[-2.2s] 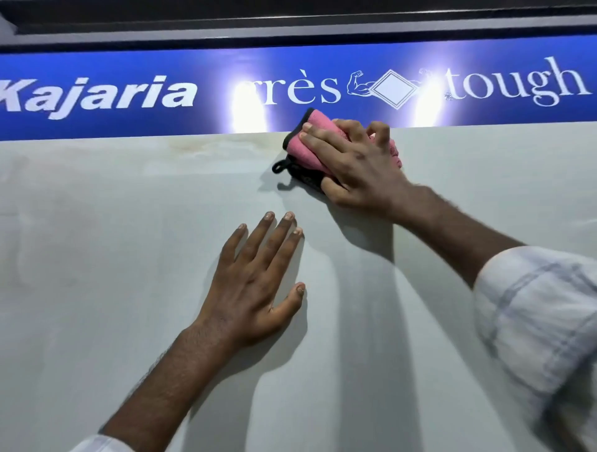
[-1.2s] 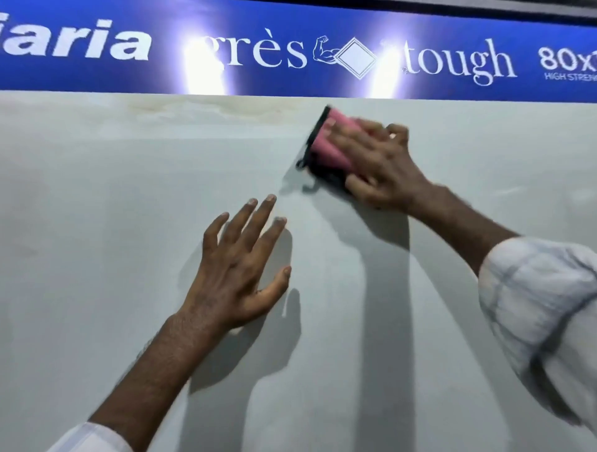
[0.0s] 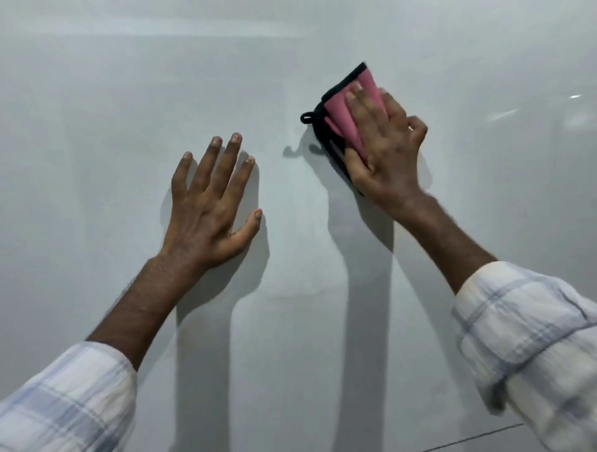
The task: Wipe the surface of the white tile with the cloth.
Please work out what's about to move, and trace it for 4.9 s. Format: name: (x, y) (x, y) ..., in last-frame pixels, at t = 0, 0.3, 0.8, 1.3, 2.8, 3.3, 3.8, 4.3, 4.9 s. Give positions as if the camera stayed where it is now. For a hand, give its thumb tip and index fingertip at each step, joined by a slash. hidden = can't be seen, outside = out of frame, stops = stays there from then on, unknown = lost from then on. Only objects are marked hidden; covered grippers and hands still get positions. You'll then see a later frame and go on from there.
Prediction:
pink cloth with black trim: (354, 117) (332, 222) (354, 258) (352, 341) (422, 430) (467, 411) (493, 391) (463, 398) (441, 362)
left hand: (255, 210)/(244, 160) (277, 286)/(271, 238) (277, 286)/(268, 240) (274, 286)/(268, 245) (313, 366)/(313, 327) (313, 357)/(314, 326) (363, 341)/(356, 305) stops
right hand: (348, 160)/(348, 108) (342, 239)/(325, 205) (358, 272)/(354, 233) (368, 355)/(347, 319) (396, 433)/(430, 424) (452, 409)/(489, 400) (474, 407)/(500, 373) (441, 418)/(461, 383) (430, 389)/(429, 342)

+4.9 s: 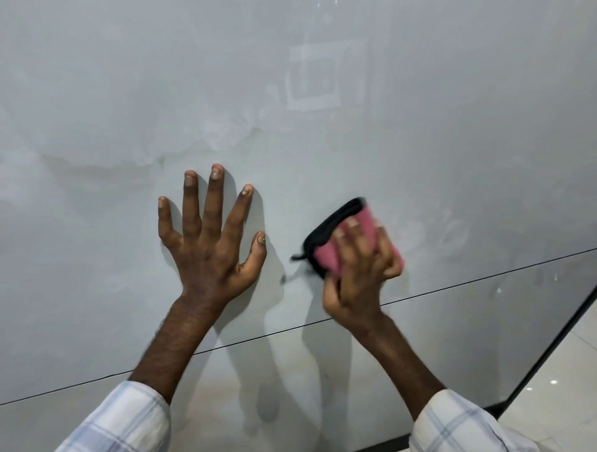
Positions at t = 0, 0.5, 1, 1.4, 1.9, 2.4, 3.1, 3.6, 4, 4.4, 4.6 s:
pink cloth with black trim: (349, 242) (335, 197) (321, 146) (297, 87) outside outside outside hidden hidden hidden hidden
left hand: (253, 223)/(239, 180) (255, 225)/(239, 181) (241, 212)/(235, 169) (184, 37)/outside (190, 47)/outside outside outside outside outside outside outside
right hand: (335, 268)/(335, 220) (328, 224)/(312, 179) (322, 165)/(292, 119) (297, 115)/(256, 57) outside outside unknown

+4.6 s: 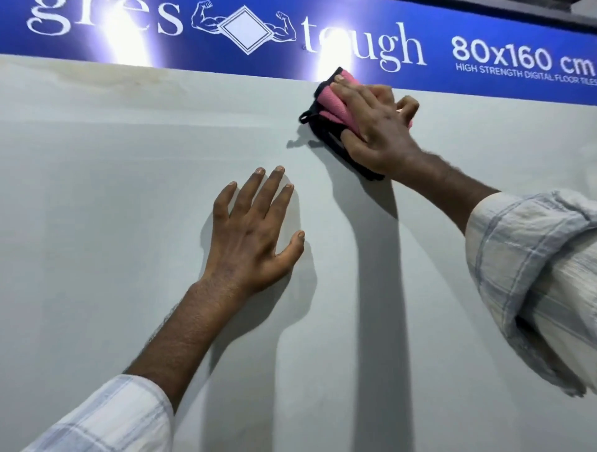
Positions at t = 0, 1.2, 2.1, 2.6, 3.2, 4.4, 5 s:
pink cloth with black trim: (349, 114) (420, 127) (452, 137) (439, 195) (441, 229) (429, 386) (466, 394)
left hand: (294, 230)/(279, 186) (379, 231)/(363, 190) (389, 261)/(376, 220) (390, 276)/(377, 235) (387, 311)/(375, 265) (370, 382)/(358, 333) (369, 438)/(353, 383)
right hand: (350, 131)/(340, 85) (422, 147)/(408, 106) (439, 163)/(436, 120) (444, 214)/(432, 175) (447, 247)/(438, 206) (432, 400)/(415, 365) (466, 426)/(467, 372)

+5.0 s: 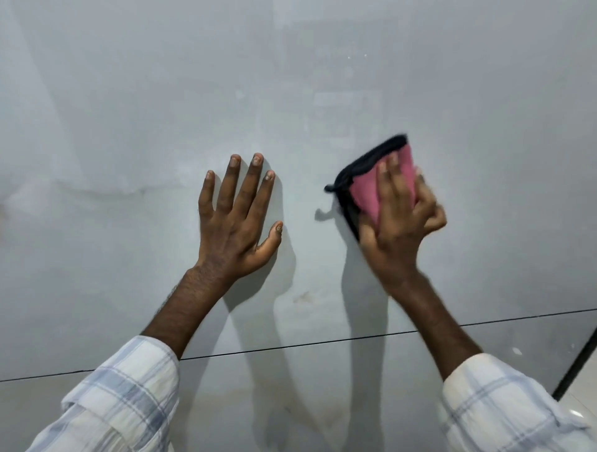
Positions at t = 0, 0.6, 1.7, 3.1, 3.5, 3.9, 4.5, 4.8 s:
pink cloth with black trim: (378, 186) (343, 254) (335, 290) (361, 308) (374, 299) (419, 309) (425, 295) (431, 272)
left hand: (273, 213)/(260, 167) (273, 216)/(260, 169) (276, 258)/(269, 215) (276, 257)/(268, 218) (291, 256)/(287, 217) (335, 243)/(331, 200) (348, 248)/(329, 206) (348, 253)/(334, 208)
right hand: (371, 214)/(383, 165) (357, 272)/(337, 236) (324, 308)/(347, 273) (355, 316)/(392, 301) (361, 307)/(398, 284) (403, 316)/(436, 299) (429, 300)/(446, 268) (429, 288)/(432, 251)

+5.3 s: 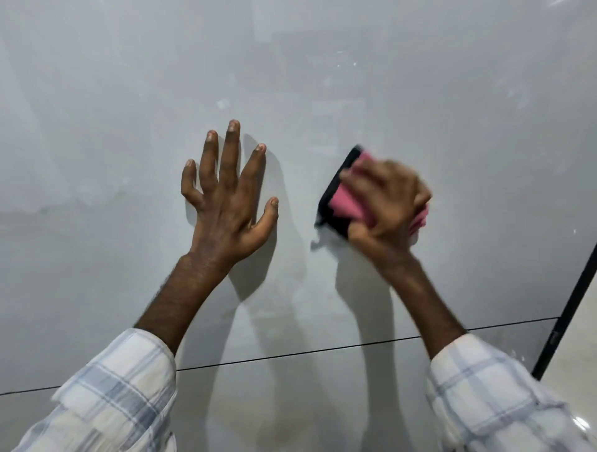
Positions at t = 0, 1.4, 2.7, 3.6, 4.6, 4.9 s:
pink cloth with black trim: (362, 196) (343, 73) outside outside outside outside
left hand: (269, 195)/(254, 144) (259, 105)/(241, 40) outside outside (308, 27)/outside (307, 28)/outside
right hand: (364, 203)/(359, 155) (335, 87)/(326, 22) outside outside outside outside

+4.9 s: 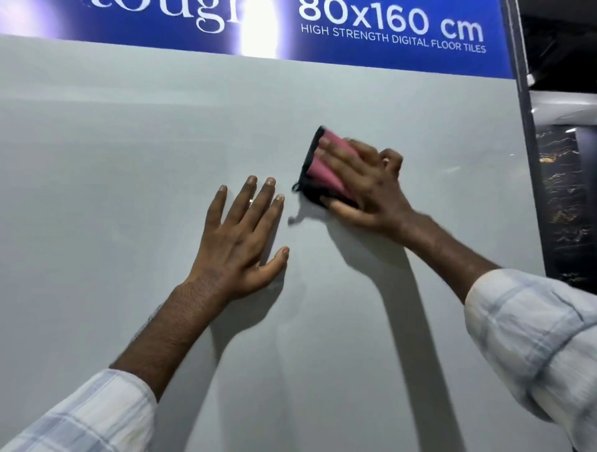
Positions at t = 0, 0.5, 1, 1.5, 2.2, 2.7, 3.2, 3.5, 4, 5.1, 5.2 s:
pink cloth with black trim: (336, 168) (355, 199) (333, 278) (347, 287) (359, 355) (378, 378) outside (437, 425) outside outside outside
left hand: (279, 242)/(270, 193) (277, 319)/(271, 269) (278, 320)/(271, 269) (284, 360)/(278, 303) (282, 395)/(278, 339) (282, 394)/(277, 339) outside/(306, 426) outside/(304, 440) outside/(305, 442) outside/(327, 438) outside/(341, 409)
right hand: (328, 193)/(324, 147) (331, 230)/(341, 188) (327, 300)/(320, 260) (344, 306)/(343, 263) (358, 377)/(349, 335) (375, 393)/(385, 349) outside (411, 436)/(450, 403) outside outside outside

